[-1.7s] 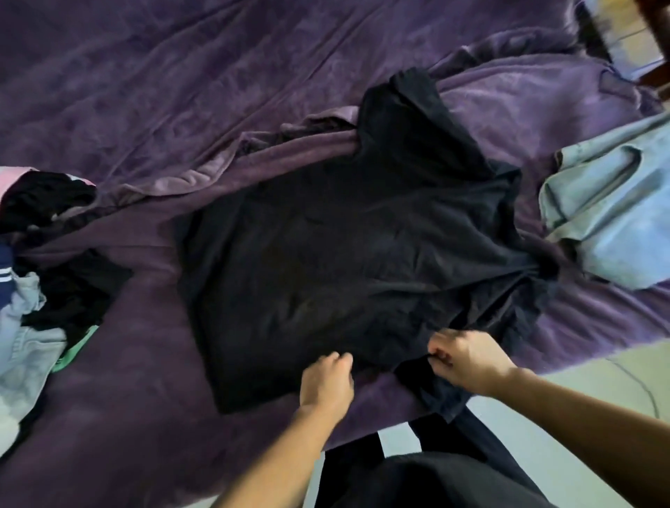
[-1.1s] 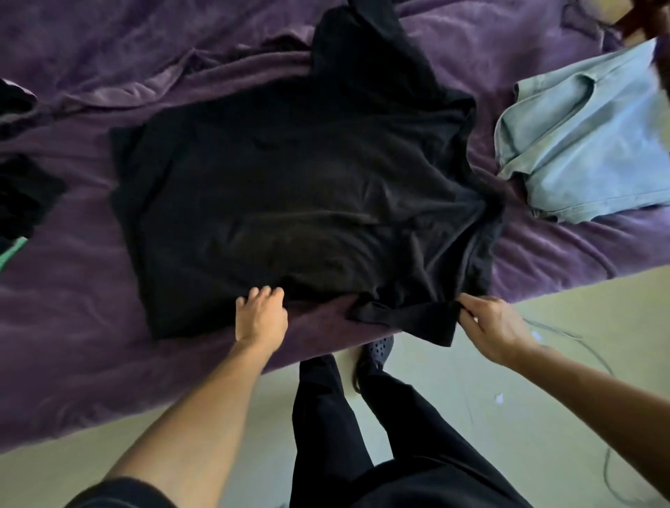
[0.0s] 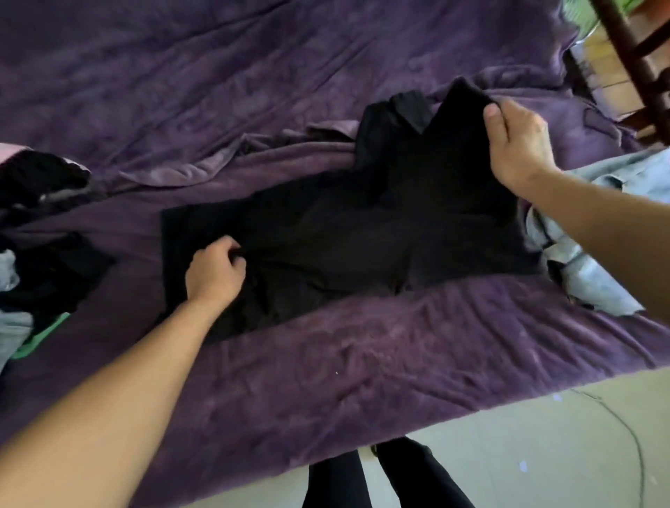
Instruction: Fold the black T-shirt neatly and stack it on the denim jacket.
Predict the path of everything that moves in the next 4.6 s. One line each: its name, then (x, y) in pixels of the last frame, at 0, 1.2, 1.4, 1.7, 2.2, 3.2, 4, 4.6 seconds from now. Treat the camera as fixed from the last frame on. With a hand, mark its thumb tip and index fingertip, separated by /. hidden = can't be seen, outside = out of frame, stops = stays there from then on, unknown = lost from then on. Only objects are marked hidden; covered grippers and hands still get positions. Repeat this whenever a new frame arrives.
black T-shirt: (361, 236) (350, 209) (362, 204) (368, 203) (376, 216) (365, 203) (289, 228) (195, 241)
left hand: (237, 256)/(239, 248) (367, 229)/(368, 205) (358, 223)/(355, 209) (322, 191)/(332, 190) (354, 198)/(352, 192) (326, 219)/(333, 209) (279, 258)/(293, 244) (107, 266)/(109, 260)
right hand: (493, 105)/(489, 120) (416, 106)/(442, 106) (424, 103)/(424, 93) (474, 190)/(452, 195) (416, 119)/(420, 111) (437, 163)/(439, 162) (341, 218)/(354, 211) (193, 261)/(191, 240)

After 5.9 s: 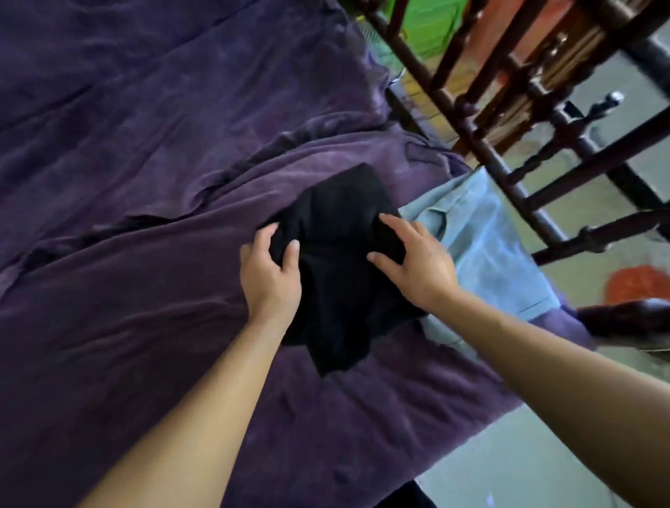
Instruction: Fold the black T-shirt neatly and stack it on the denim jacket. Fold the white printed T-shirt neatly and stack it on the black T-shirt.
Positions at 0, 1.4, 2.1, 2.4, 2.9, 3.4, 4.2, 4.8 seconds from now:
black T-shirt: (337, 262) (411, 163) stops
left hand: (294, 242)/(279, 224) (339, 345)/(334, 340) outside unknown
right hand: (371, 253)/(383, 213) (400, 297)/(398, 288) outside unknown

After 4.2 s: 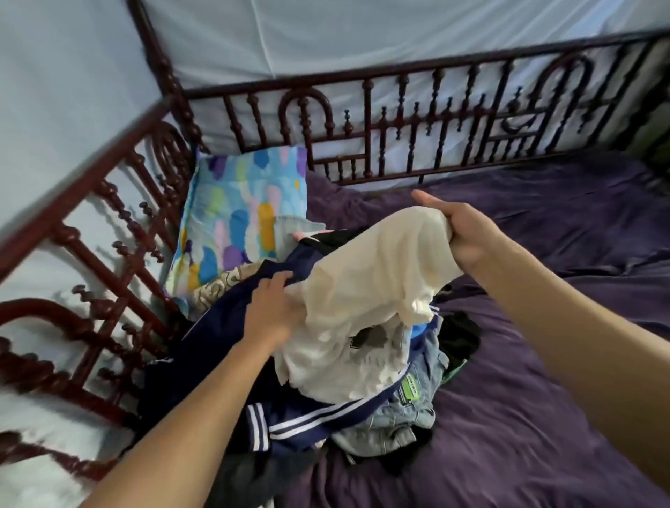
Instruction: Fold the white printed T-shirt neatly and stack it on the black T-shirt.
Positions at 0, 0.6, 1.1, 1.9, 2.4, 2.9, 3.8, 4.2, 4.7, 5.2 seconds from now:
white printed T-shirt: (356, 309) (378, 323) (316, 307) (337, 306) (386, 267) (577, 307) (667, 350) outside outside (660, 353)
left hand: (309, 305)/(292, 275) (348, 245)/(350, 245) (293, 193)/(309, 176) (326, 97)/(309, 117) outside/(315, 21) (495, 106)/(482, 101) (636, 199)/(639, 204) outside outside outside
right hand: (419, 201)/(411, 195) (505, 249)/(503, 242) (402, 238)/(397, 244) (424, 223)/(426, 217) outside outside outside outside outside outside

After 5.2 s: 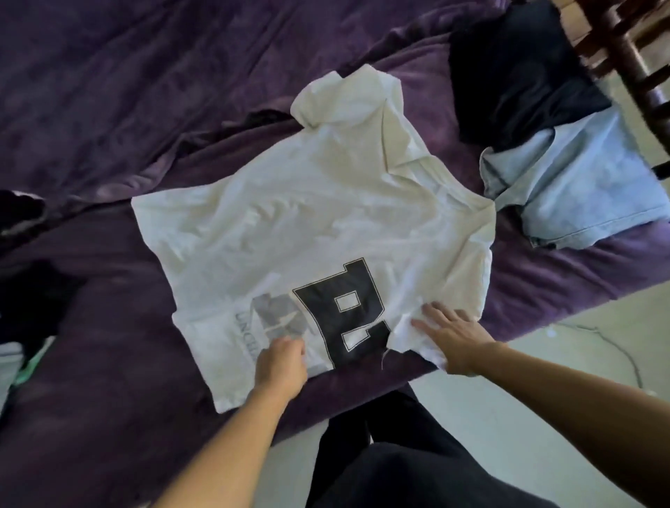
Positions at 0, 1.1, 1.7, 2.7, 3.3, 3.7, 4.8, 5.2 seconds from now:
white printed T-shirt: (319, 246) (299, 242) (298, 209) (300, 202) (307, 210) (262, 224) (192, 243) (175, 258)
left hand: (298, 358)/(303, 352) (181, 307)/(182, 301) (252, 224)/(253, 220) (342, 170)/(338, 176) (333, 245)/(349, 236) (208, 288)/(220, 279) (133, 306)/(135, 292) (113, 291)/(113, 283)
right hand: (437, 354)/(413, 317) (425, 169)/(428, 177) (362, 159)/(349, 154) (421, 134)/(423, 147) (383, 149)/(400, 156) (299, 168)/(313, 161) (189, 223)/(191, 189) (200, 258)/(199, 236)

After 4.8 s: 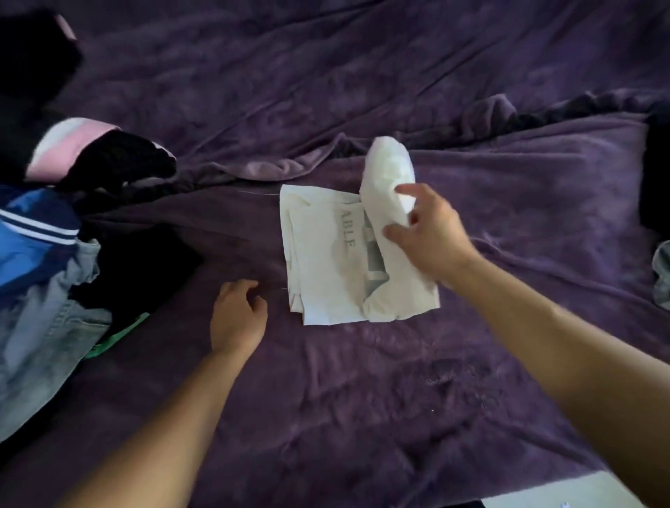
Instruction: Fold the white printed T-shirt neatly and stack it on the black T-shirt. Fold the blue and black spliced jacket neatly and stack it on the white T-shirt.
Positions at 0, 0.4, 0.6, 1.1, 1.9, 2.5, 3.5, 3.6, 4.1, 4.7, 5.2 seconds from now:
white printed T-shirt: (366, 246) (321, 255) (325, 250) (385, 290) outside outside outside stops
blue and black zip jacket: (31, 241) (31, 241) (31, 241) (31, 241) (31, 241) (31, 241) (31, 241) (31, 241) (31, 241) (31, 241) outside
left hand: (255, 295)/(256, 280) (239, 273)/(236, 262) (285, 230)/(262, 208) (354, 245)/(340, 225) outside outside outside outside outside outside outside
right hand: (386, 225)/(396, 187) (355, 264)/(356, 238) (366, 252)/(389, 220) (422, 295)/(432, 261) outside outside (582, 486)/(567, 470) outside outside outside outside

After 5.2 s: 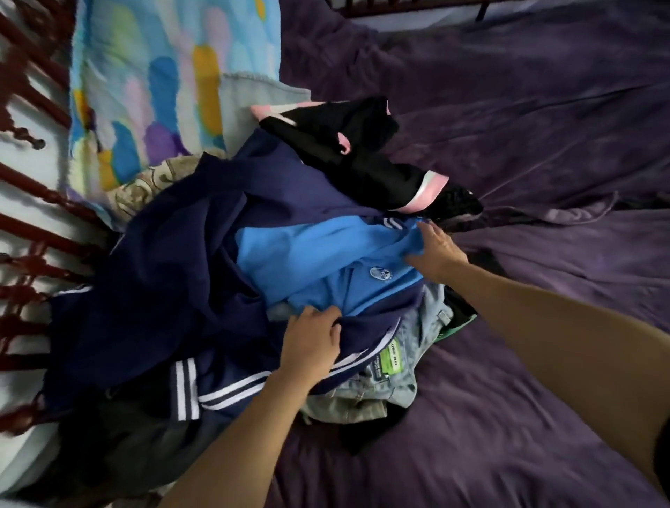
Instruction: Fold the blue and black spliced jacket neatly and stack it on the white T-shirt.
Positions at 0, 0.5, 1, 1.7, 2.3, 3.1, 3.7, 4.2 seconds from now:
blue and black zip jacket: (319, 272) (320, 306) (337, 343) (333, 365) outside outside outside outside
left hand: (337, 321)/(337, 318) (355, 279)/(345, 289) (413, 322)/(403, 325) (346, 328)/(326, 355) unknown
right hand: (404, 259)/(420, 224) (396, 402)/(401, 379) (425, 454)/(430, 437) (538, 380)/(538, 343) unknown

